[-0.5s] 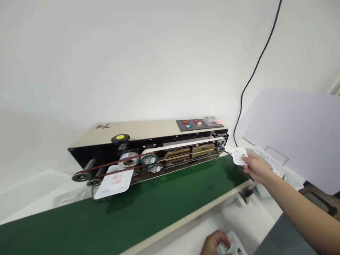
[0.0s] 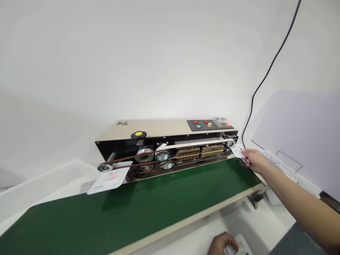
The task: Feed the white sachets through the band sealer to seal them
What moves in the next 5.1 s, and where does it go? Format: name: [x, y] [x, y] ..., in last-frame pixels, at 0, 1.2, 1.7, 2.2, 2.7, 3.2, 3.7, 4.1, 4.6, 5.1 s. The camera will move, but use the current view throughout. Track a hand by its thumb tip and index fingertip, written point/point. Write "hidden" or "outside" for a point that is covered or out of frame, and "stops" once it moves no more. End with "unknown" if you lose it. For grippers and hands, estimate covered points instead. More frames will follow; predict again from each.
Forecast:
white printed sachet: [238, 151] [218, 157] [218, 157] [218, 157] [218, 157] [218, 157] [218, 157] [218, 157] [218, 157] hidden
white printed sachet: hidden [236, 245] [241, 250] [248, 253] [280, 172] [259, 155] [249, 149] [238, 151] [231, 154] [224, 157]
white printed sachet: hidden hidden hidden outside outside outside stops
right hand: [240, 151]/[241, 153] [241, 230]/[238, 222] [245, 247]/[241, 238] unknown

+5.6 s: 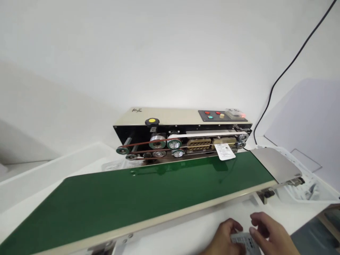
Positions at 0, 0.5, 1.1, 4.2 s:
white printed sachet: [245, 244] [246, 246] [289, 175] [240, 148]
left hand: [239, 254]/[239, 231] [245, 254]/[238, 230] [253, 246]/[241, 231] [243, 251]/[239, 231]
right hand: [252, 225]/[251, 222] [247, 241]/[245, 242] [292, 176]/[290, 173] [244, 151]/[245, 147]

